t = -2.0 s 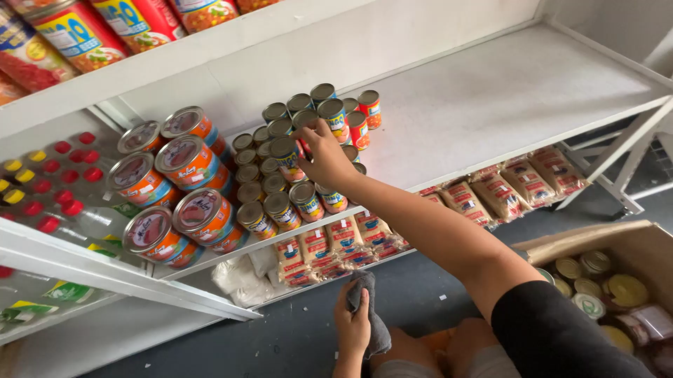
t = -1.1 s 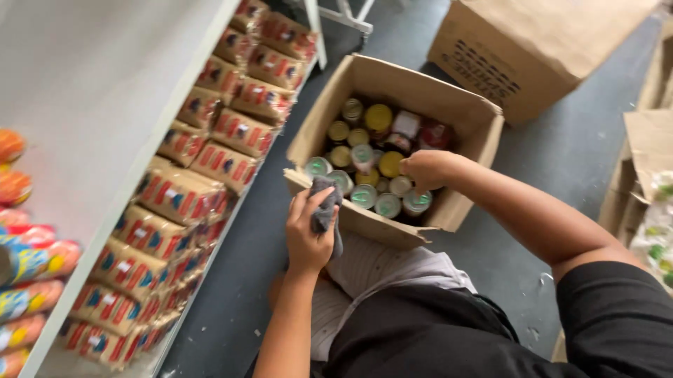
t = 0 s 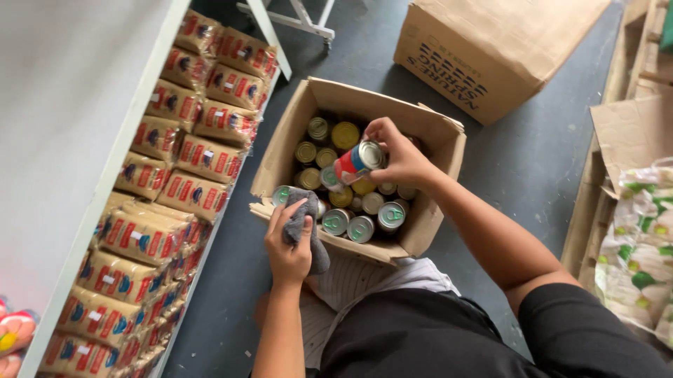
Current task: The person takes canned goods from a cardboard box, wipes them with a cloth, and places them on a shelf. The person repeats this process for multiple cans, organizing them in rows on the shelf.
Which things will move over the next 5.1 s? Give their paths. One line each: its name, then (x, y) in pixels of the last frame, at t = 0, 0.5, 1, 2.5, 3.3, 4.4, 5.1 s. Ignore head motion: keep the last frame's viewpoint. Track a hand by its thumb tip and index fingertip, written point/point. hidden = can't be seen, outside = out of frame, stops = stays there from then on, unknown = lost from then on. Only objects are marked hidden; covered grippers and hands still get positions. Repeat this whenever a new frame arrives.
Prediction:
gray cloth: (303, 223) (222, 266) (194, 322) (134, 376) (139, 374) (142, 374) (137, 376)
blue and red Bingo can: (357, 161) (250, 227) (181, 303) outside outside outside outside
left hand: (309, 215)/(305, 202) (217, 258)/(212, 244) (191, 333)/(185, 308) (157, 374)/(118, 371) (157, 375)/(125, 367) (163, 373)/(130, 365) outside/(122, 371)
right hand: (359, 178)/(365, 136) (268, 236)/(257, 189) (221, 290)/(177, 269) outside outside outside outside

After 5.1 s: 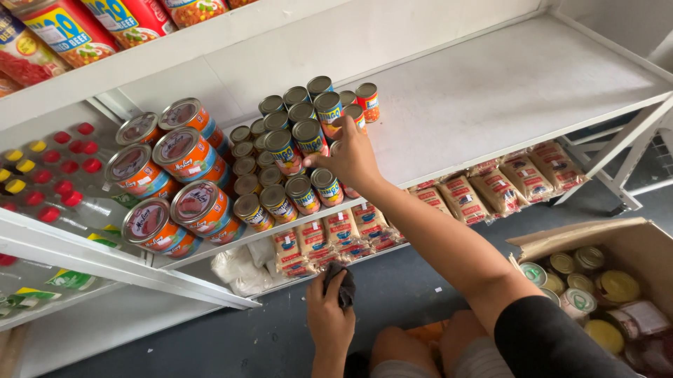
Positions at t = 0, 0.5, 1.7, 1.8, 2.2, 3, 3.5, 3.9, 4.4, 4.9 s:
gray cloth: (340, 283) (331, 287) (608, 363) (605, 359) (593, 348) (572, 325) (381, 290) (198, 350) (370, 308) (394, 297)
small red Bingo can: hidden hidden hidden hidden hidden (650, 321) (506, 291) (431, 314) (415, 294) (420, 287)
left hand: (343, 300)/(341, 271) (334, 301)/(331, 272) (594, 367)/(619, 361) (590, 361)/(617, 353) (578, 359)/(605, 342) (581, 333)/(590, 318) (391, 288)/(384, 276) (195, 329)/(148, 330) (376, 295)/(370, 271) (390, 299)/(409, 283)
right hand: (305, 164)/(336, 123) (371, 229)/(388, 210) outside outside/(623, 377) (549, 359)/(563, 359) (654, 348)/(652, 308) (514, 278)/(482, 265) (435, 309)/(412, 286) (417, 302)/(404, 265) (421, 309)/(411, 261)

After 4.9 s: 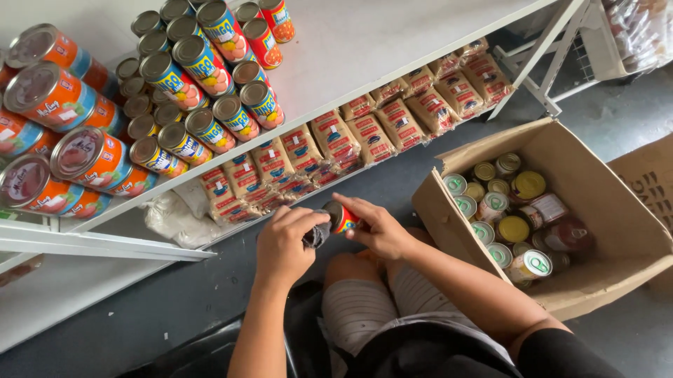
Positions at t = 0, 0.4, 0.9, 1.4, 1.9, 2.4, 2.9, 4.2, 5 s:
gray cloth: (317, 231) (311, 228) (279, 218) (307, 211) (299, 214) (307, 207) (316, 204) (493, 216) (487, 216)
small red Bingo can: (342, 217) (336, 216) (334, 200) (328, 183) (309, 64) (294, 49) (285, 32) stops
white can with green pull-tab lid: (531, 266) (531, 266) (531, 266) (531, 266) hidden hidden hidden (515, 235) hidden
left hand: (314, 233)/(329, 215) (309, 231)/(321, 211) (279, 221)/(278, 195) (314, 204)/(301, 187) (304, 202)/(296, 187) (312, 204)/(305, 188) (322, 199)/(317, 182) (481, 222)/(508, 205) (481, 219)/(503, 204)
right hand: (349, 238)/(334, 195) (344, 237)/(326, 194) (339, 201)/(327, 170) (328, 189)/(323, 162) (307, 83)/(309, 42) (295, 63)/(302, 23) (327, 65)/(341, 28) (522, 237)/(523, 222) (498, 264)/(481, 249)

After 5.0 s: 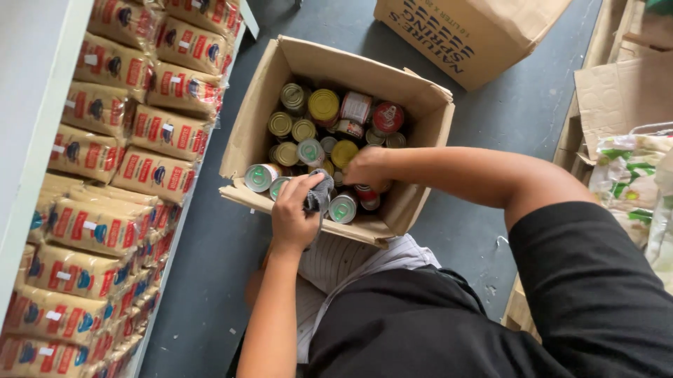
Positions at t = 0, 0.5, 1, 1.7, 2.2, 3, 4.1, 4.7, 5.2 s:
gray cloth: (318, 196) (266, 232) (208, 310) (188, 355) (93, 377) (30, 326) (60, 305) (112, 275) (304, 189)
small red Bingo can: (367, 195) (318, 158) (229, 293) (169, 375) (91, 337) outside outside outside outside
left hand: (317, 199)/(320, 174) (269, 223)/(258, 208) (210, 297)/(187, 290) (188, 351)/(178, 340) (107, 356)/(62, 368) (47, 297)/outside (79, 300)/(23, 300) (123, 265)/(84, 263) (315, 193)/(307, 172)
right hand: (377, 189)/(357, 185) (346, 111)/(313, 98) (250, 255)/(209, 207) (198, 343)/(149, 270) (81, 212)/(70, 280) outside outside (198, 181)/(205, 166) (372, 203)/(343, 183)

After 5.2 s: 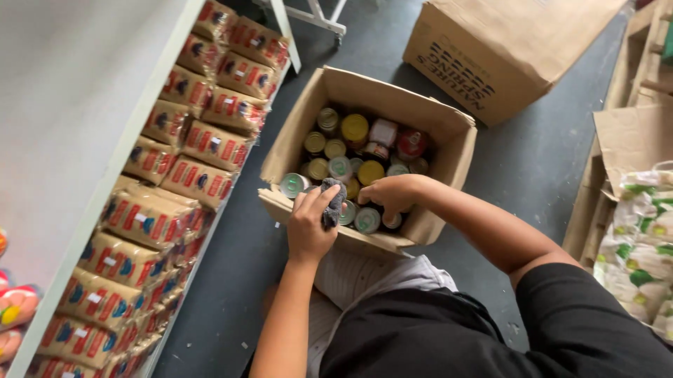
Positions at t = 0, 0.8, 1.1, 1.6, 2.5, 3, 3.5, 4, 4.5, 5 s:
gray cloth: (332, 202) (333, 199) (332, 196) (331, 200) (276, 257) (226, 309) (146, 308) (102, 276) (104, 269) (103, 269)
small red Bingo can: hidden (377, 200) (374, 201) (370, 202) (286, 242) (230, 288) (170, 296) (11, 207) (14, 199) outside
white can with green pull-tab lid: (367, 219) (385, 131) (386, 159) stops
left hand: (342, 206)/(338, 186) (342, 198)/(337, 182) (342, 197)/(336, 181) (341, 197)/(334, 181) (272, 267)/(276, 240) (227, 309)/(224, 292) (155, 312)/(140, 296) (111, 276)/(76, 264) (112, 276)/(83, 259) (117, 276)/(81, 260)
right hand: (390, 224)/(363, 204) (388, 152)/(383, 122) (369, 218)/(361, 188) (383, 213)/(359, 198) (299, 255)/(279, 214) (255, 293)/(232, 257) (212, 291)/(167, 262) (51, 210)/(1, 173) (44, 198)/outside (76, 191)/(52, 152)

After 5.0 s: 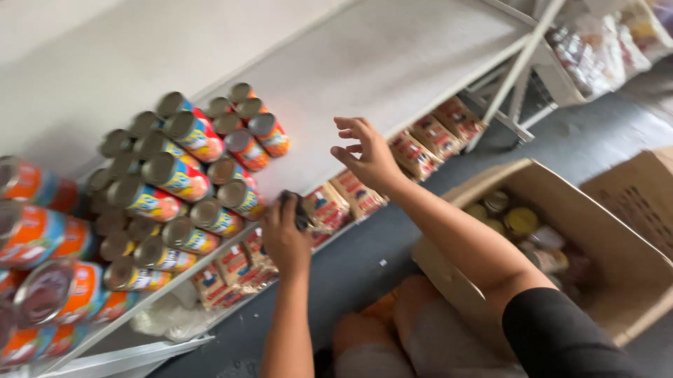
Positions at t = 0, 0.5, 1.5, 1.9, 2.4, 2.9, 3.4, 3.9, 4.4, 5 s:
gray cloth: (296, 210) (454, 236) (470, 247) (469, 248) (456, 248) (433, 249) (396, 274) (364, 286) (266, 284) (289, 267)
small red Bingo can: hidden hidden (493, 260) (489, 260) (524, 249) (523, 256) (430, 284) (373, 248) (316, 211) (269, 155)
left hand: (298, 220)/(291, 196) (453, 238)/(463, 224) (476, 248)/(483, 233) (475, 248)/(481, 233) (465, 241)/(465, 228) (439, 243)/(437, 230) (386, 274)/(398, 258) (358, 290)/(367, 270) (267, 281)/(261, 264) (290, 275)/(287, 251)
right hand: (331, 151)/(335, 121) (497, 245)/(484, 233) (488, 280)/(478, 265) (466, 273)/(459, 252) (493, 270)/(475, 240) (472, 258)/(466, 200) (396, 288)/(396, 227) (355, 291)/(348, 236) (318, 204)/(308, 168) (283, 159)/(274, 129)

